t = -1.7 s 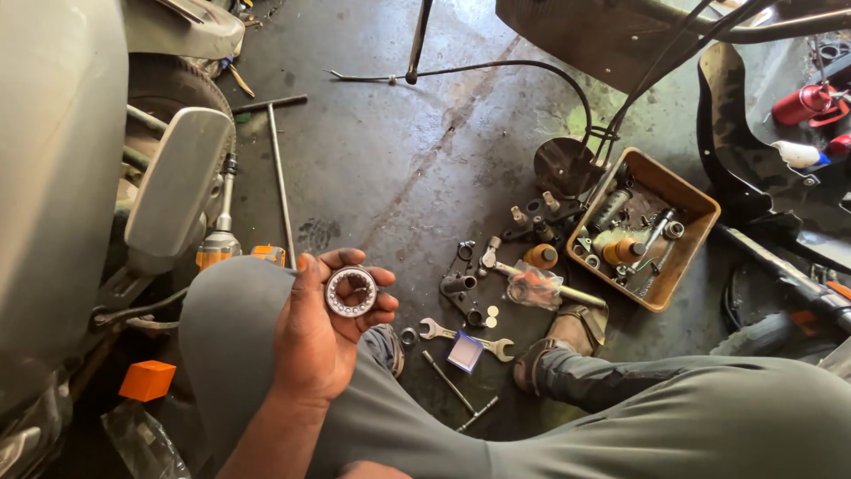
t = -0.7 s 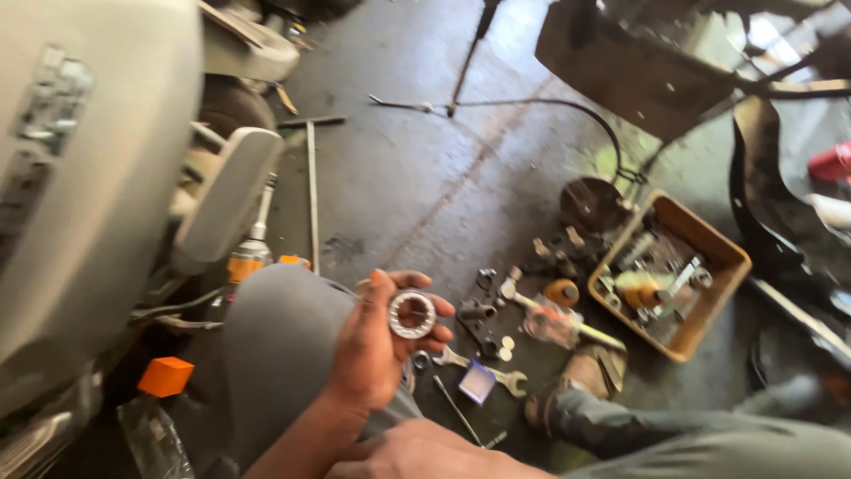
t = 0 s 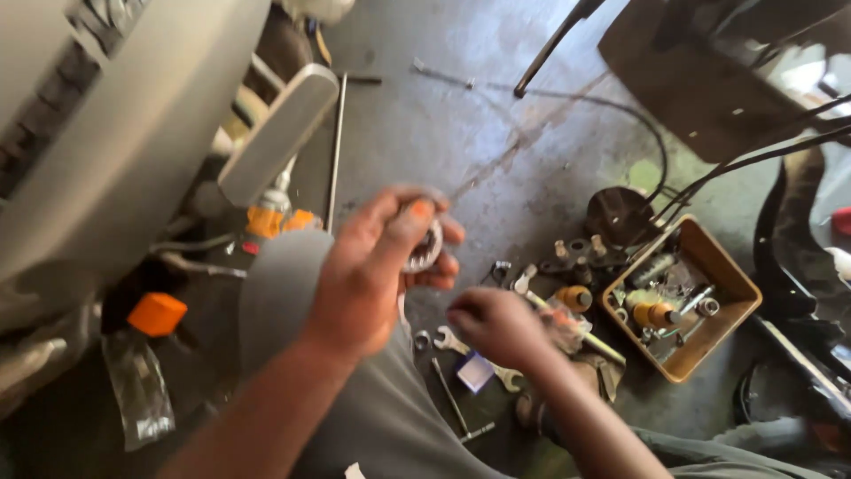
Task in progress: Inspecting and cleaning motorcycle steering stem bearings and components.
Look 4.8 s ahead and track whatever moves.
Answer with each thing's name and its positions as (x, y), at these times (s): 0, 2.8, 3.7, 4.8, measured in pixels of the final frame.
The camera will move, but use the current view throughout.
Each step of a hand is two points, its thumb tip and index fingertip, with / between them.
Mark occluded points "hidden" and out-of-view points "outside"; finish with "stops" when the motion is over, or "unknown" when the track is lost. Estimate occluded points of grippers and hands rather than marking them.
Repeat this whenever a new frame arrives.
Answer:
silver caged ball bearing ring: (423, 246) hidden hidden outside
steel bearing race ring: hidden outside outside (515, 342)
dirty beige rag: hidden outside outside (356, 368)
left hand: (410, 208)/(435, 206) outside outside (335, 322)/(319, 318)
right hand: (453, 318)/(454, 314) outside outside (506, 353)/(520, 316)

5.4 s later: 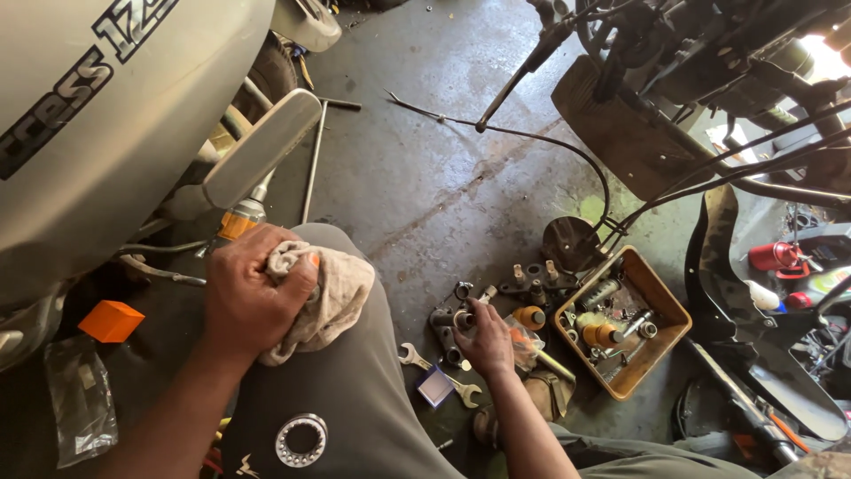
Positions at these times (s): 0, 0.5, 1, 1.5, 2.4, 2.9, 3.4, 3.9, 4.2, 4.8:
steel bearing race ring: (465, 321) (479, 313) (463, 320) (437, 320) (489, 299) (496, 383) (502, 452) (506, 447) (507, 449) (579, 452)
dirty beige rag: (323, 298) (321, 301) (321, 299) (320, 301) (410, 433) (488, 469) outside outside outside outside
steering stem with black yoke: (448, 322) (448, 322) (448, 322) (455, 319) (607, 323) (498, 408) (553, 446) (546, 438) (549, 441) (539, 443)
left hand: (309, 254)/(298, 251) (306, 257)/(294, 257) (303, 255)/(291, 257) (301, 256)/(290, 258) (384, 428)/(433, 416) (491, 428)/(521, 437) (454, 392)/(475, 407) (447, 389)/(476, 402) (446, 389)/(481, 400) (455, 391)/(487, 405)
right hand: (454, 329)/(469, 298) (467, 318)/(479, 292) (457, 330)/(470, 304) (459, 326)/(469, 307) (713, 399)/(705, 382) unknown

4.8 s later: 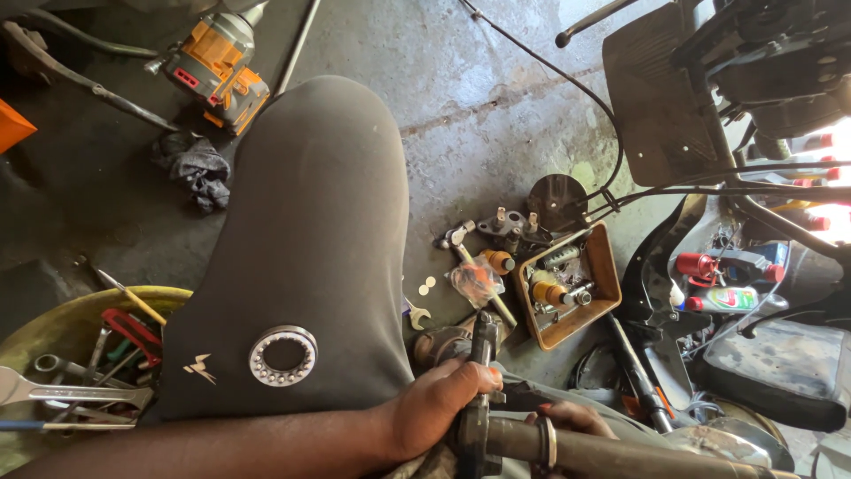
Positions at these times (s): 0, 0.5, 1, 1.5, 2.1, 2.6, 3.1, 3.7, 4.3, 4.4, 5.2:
steel bearing race ring: (548, 443) (521, 478) outside (475, 462) (475, 449) (478, 450) (485, 443) (485, 422) (497, 414) (498, 414) (488, 422)
steering stem with black yoke: (574, 451) (522, 470) (514, 466) (520, 473) (552, 468) (556, 468) (573, 462) (575, 425) (571, 409) (574, 409) (574, 425)
left hand: (487, 371)/(506, 391) (491, 392)/(516, 401) (508, 401)/(531, 405) (504, 399)/(527, 404) (493, 385)/(508, 394) (495, 387)/(510, 398) (487, 380)/(501, 390) (483, 369)/(489, 386) (475, 355)/(487, 375) (480, 356)/(492, 379) (477, 364)/(493, 384)
right hand: (566, 448)/(555, 411) outside/(539, 453) outside/(553, 466) (514, 466)/(522, 435) (506, 437)/(490, 415) (503, 439)/(493, 415) (488, 474)/(494, 421) (492, 461)/(489, 397) (530, 444)/(496, 394) (532, 443)/(496, 394) (497, 462)/(494, 391)

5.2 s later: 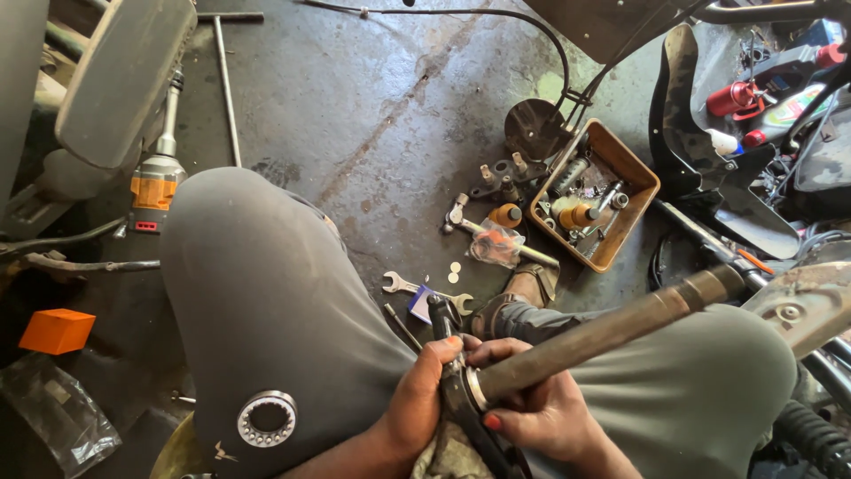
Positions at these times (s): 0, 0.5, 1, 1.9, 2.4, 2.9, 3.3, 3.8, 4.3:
steel bearing race ring: (476, 389) (477, 396) (478, 397) (479, 400) (626, 358) (597, 367) (481, 402) (480, 404) (472, 405)
steering stem with black yoke: (565, 350) (573, 360) (572, 362) (574, 367) (566, 375) (563, 377) (572, 374) stops
right hand: (491, 423)/(477, 356) (492, 435)/(477, 367) (497, 434)/(477, 368) (492, 452)/(472, 373) (629, 400)/(599, 328) (630, 409)/(589, 329) (522, 440)/(502, 353) (493, 443)/(479, 376) (481, 445)/(474, 381)

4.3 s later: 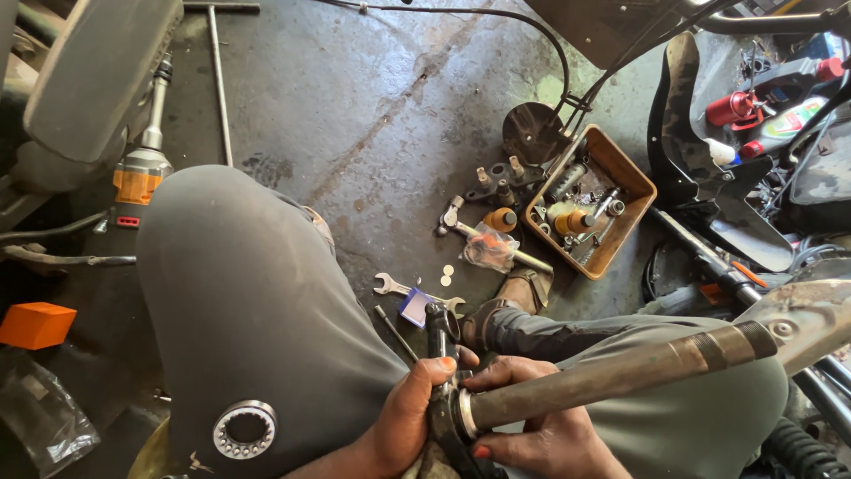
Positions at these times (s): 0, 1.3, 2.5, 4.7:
steering stem with black yoke: (572, 387) (573, 397) (575, 405) (442, 362)
left hand: (441, 362)/(472, 360) (450, 363)/(475, 364) (447, 370)/(473, 365) (439, 391)/(461, 375)
right hand: (474, 454)/(470, 388) (488, 399)/(475, 383) (488, 415)/(472, 390) unknown

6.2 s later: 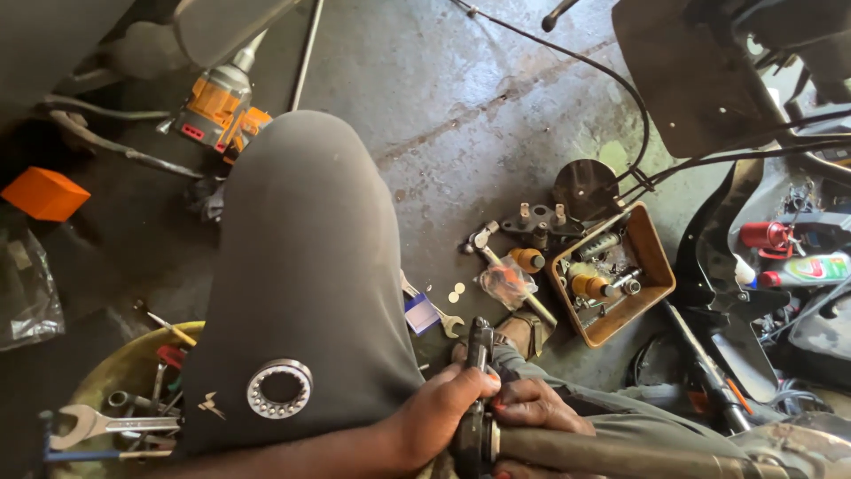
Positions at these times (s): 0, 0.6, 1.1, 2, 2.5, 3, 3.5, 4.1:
steel bearing race ring: (493, 440) (480, 424) (467, 370) (491, 365) (462, 376) (470, 421) (465, 434) (471, 434)
dirty beige rag: (436, 470) (443, 452) (449, 438) (455, 427) hidden hidden hidden hidden
steering stem with black yoke: (592, 455) (602, 437) (552, 330) (548, 329) (529, 337) (580, 431) (561, 450) (574, 451)
left hand: (488, 377)/(499, 391) (477, 367)/(497, 380) (452, 332)/(477, 333) (469, 333)/(458, 313) (434, 332)/(452, 315) (461, 360)/(482, 355) (466, 359)/(481, 363) (468, 365)/(482, 368)
right hand: (499, 474)/(502, 421) (492, 460)/(494, 388) (531, 444)/(542, 410) (471, 398)/(518, 375) (486, 433)/(486, 408) (494, 452)/(487, 388) (489, 410)/(486, 418) (480, 447)/(475, 405)

